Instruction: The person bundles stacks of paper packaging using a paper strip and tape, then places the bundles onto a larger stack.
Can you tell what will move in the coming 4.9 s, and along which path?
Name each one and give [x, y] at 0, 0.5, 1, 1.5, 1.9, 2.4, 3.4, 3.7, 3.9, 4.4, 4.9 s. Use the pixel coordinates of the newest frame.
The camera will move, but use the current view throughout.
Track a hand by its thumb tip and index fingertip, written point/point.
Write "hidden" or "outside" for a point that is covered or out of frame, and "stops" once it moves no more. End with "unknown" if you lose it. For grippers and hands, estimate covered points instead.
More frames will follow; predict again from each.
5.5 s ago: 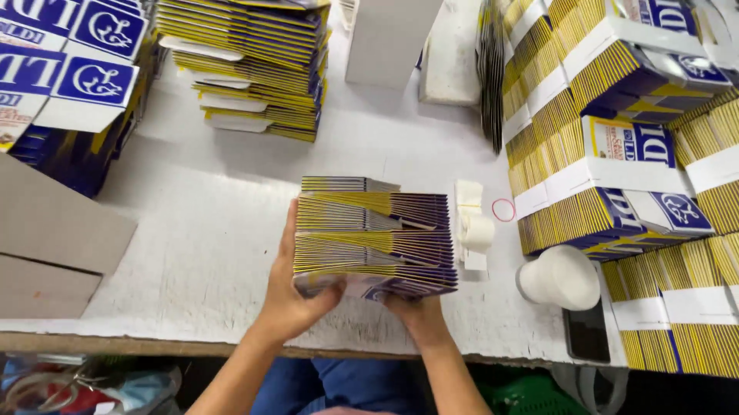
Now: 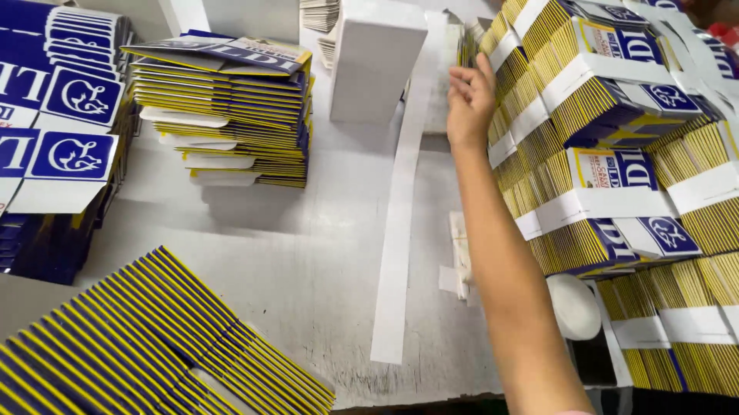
stack of flat blue and yellow cartons: hidden hidden hidden [338, 335] [377, 322] [392, 316] [384, 303] [385, 301] [386, 300] [383, 307] [384, 310]
long white paper strip: [401, 196] [376, 231] [383, 250] stops
right hand: [448, 94]/[446, 75] [377, 352]/[373, 322] [401, 316]/[401, 292] [438, 387]/[388, 298] [465, 379]/[440, 283] [426, 371]/[417, 266] [398, 356]/[397, 321] [402, 359]/[396, 326] [406, 360]/[401, 332] [403, 360]/[397, 323] [403, 361]/[396, 318]

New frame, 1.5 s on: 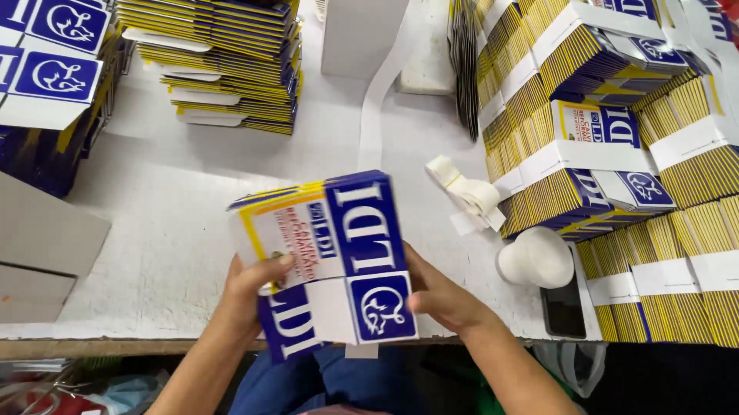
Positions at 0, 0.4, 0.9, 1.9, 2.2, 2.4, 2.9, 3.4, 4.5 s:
stack of flat blue and yellow cartons: [329, 263] [366, 245] [382, 252] [374, 243] [375, 243] [376, 244] [373, 248] [374, 250] [390, 238]
left hand: [285, 264]/[303, 243] [285, 291]/[272, 189] [326, 312]/[322, 233] [326, 289]/[300, 191] [336, 286]/[295, 206] [327, 285]/[299, 206] [307, 290]/[315, 185] [320, 299]/[335, 179] [353, 276]/[346, 214]
right hand: [419, 300]/[378, 235] [444, 296]/[428, 216] [410, 296]/[406, 196] [386, 298]/[387, 268] [390, 304]/[385, 273] [394, 308]/[390, 282] [390, 306]/[387, 273] [391, 305]/[386, 267] [432, 265]/[425, 199]

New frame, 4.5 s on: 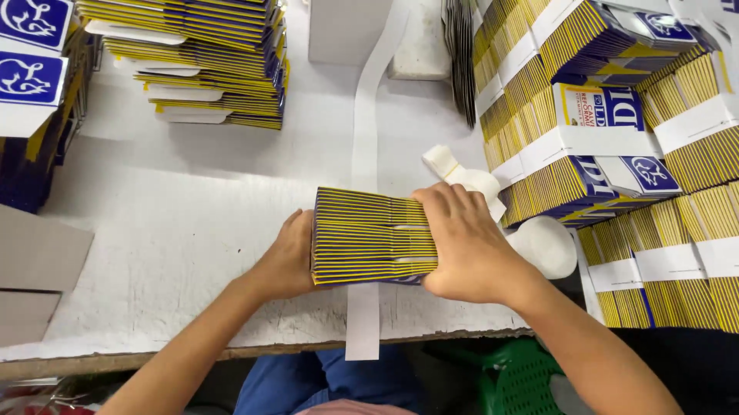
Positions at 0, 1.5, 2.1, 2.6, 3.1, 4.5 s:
stack of flat blue and yellow cartons: [381, 236] [388, 227] [380, 179] [379, 180] [375, 184] [374, 188]
long white paper strip: [365, 171] [365, 171] [365, 171] [365, 171] [365, 171] [362, 306]
left hand: [345, 276]/[335, 211] [335, 278]/[328, 217] [345, 230]/[310, 186] [345, 232]/[309, 135] [341, 230]/[363, 148] [349, 228]/[351, 143]
right hand: [426, 265]/[416, 195] [418, 264]/[434, 187] [406, 145]/[404, 154] [399, 148]/[398, 156] [393, 158]/[403, 137] [390, 345]/[379, 338]

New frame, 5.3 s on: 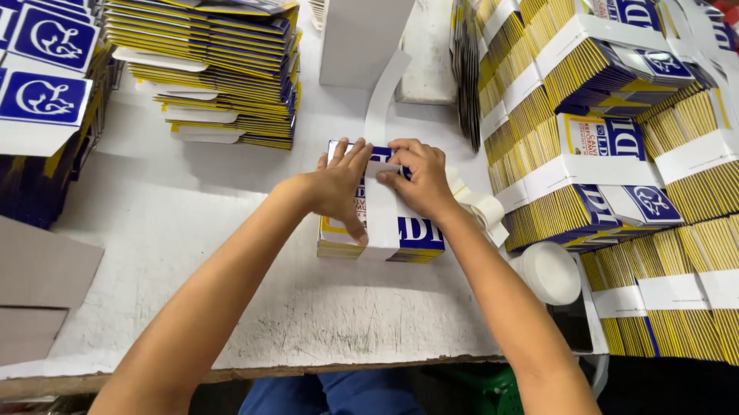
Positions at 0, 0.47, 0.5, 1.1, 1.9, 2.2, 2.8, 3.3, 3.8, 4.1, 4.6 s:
long white paper strip: [382, 207] [382, 206] [382, 207] [381, 194] [383, 187] [379, 187] [375, 199] [382, 204] stops
roll of cream tape labels: [480, 209] [480, 209] [480, 209] [480, 209] [480, 209] [480, 209] [480, 209] [480, 209] [456, 206] [459, 218] [460, 204]
left hand: [359, 246]/[367, 147] [386, 243]/[364, 146] [386, 243]/[364, 146] [386, 249]/[362, 147] [381, 247]/[361, 140] [378, 243]/[381, 199] [382, 243]/[380, 239] [370, 252]/[388, 238] [382, 256]/[380, 243] [381, 255]/[384, 239] [383, 255]/[386, 240]
right hand: [379, 180]/[390, 172] [381, 176]/[390, 170] [382, 176]/[390, 169] [378, 146]/[386, 109] [392, 191]/[386, 180] [381, 235]/[369, 220] [348, 150]/[369, 138] [420, 136]/[422, 115] [438, 215]/[463, 196] [448, 231]/[474, 217] [464, 209]/[463, 193]

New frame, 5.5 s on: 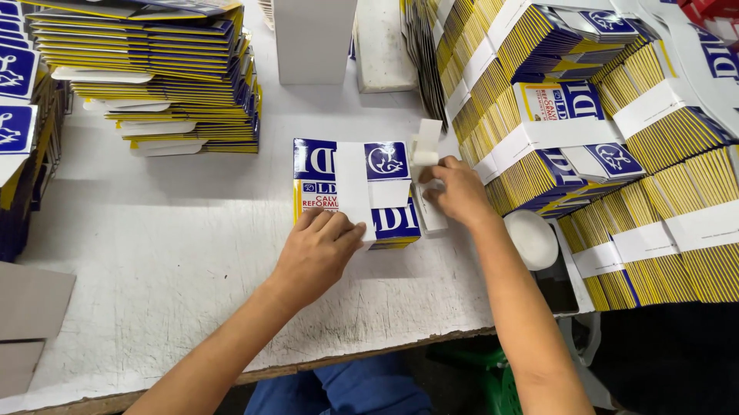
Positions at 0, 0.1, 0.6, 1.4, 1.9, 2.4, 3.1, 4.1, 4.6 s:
roll of cream tape labels: [426, 179] [426, 177] [430, 193] stops
piece of clear tape: hidden hidden [523, 140] [374, 255] [363, 249] [363, 250] [368, 244] [360, 231] [357, 232]
left hand: [359, 244]/[362, 227] [360, 244]/[361, 228] [338, 247]/[361, 227] [341, 248]/[352, 232] [343, 248]/[352, 220] [339, 244]/[359, 228] [349, 258]/[359, 234] [349, 249]/[354, 222] [350, 244]/[349, 225]
right hand: [425, 196]/[424, 179] [425, 196]/[424, 183] [525, 150]/[570, 124] [387, 276]/[387, 278] [374, 267]/[373, 269] [374, 270]/[374, 271] [367, 261]/[367, 259] [375, 255]/[376, 233] [365, 251]/[363, 236]

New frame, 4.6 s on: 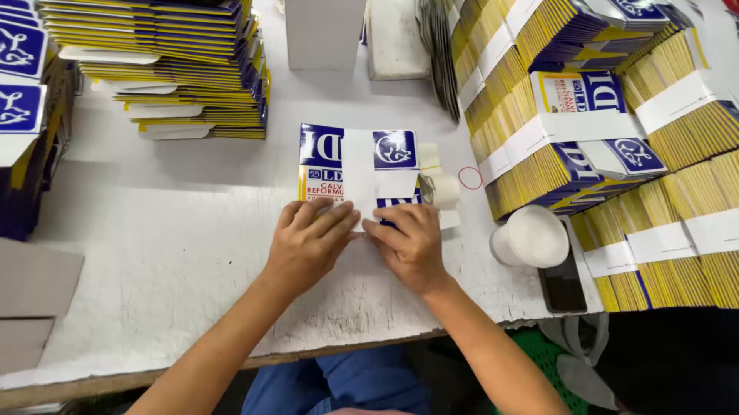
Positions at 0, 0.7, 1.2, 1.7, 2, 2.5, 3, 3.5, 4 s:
stack of flat blue and yellow cartons: [360, 178] [355, 184] [362, 278] [353, 263] [343, 269] [339, 264] [595, 124] [628, 111] [627, 110]
long white paper strip: [359, 175] [357, 185] [369, 276] [382, 262] [370, 284] [351, 320] [591, 121] [629, 88] [621, 88]
left hand: [354, 235]/[354, 215] [316, 170]/[302, 157] [301, 331]/[260, 232] [290, 319]/[268, 227] [272, 339]/[285, 218] [285, 315]/[268, 223] [520, 86]/[495, 110] [553, 87]/[509, 96] [519, 114]/[497, 109]
right hand: [369, 242]/[367, 227] [395, 169]/[404, 139] [409, 316]/[430, 234] [429, 306]/[428, 196] [386, 304]/[381, 264] [406, 323]/[403, 250] [692, 194]/[643, 177] [645, 189]/[646, 166] [644, 192]/[641, 170]

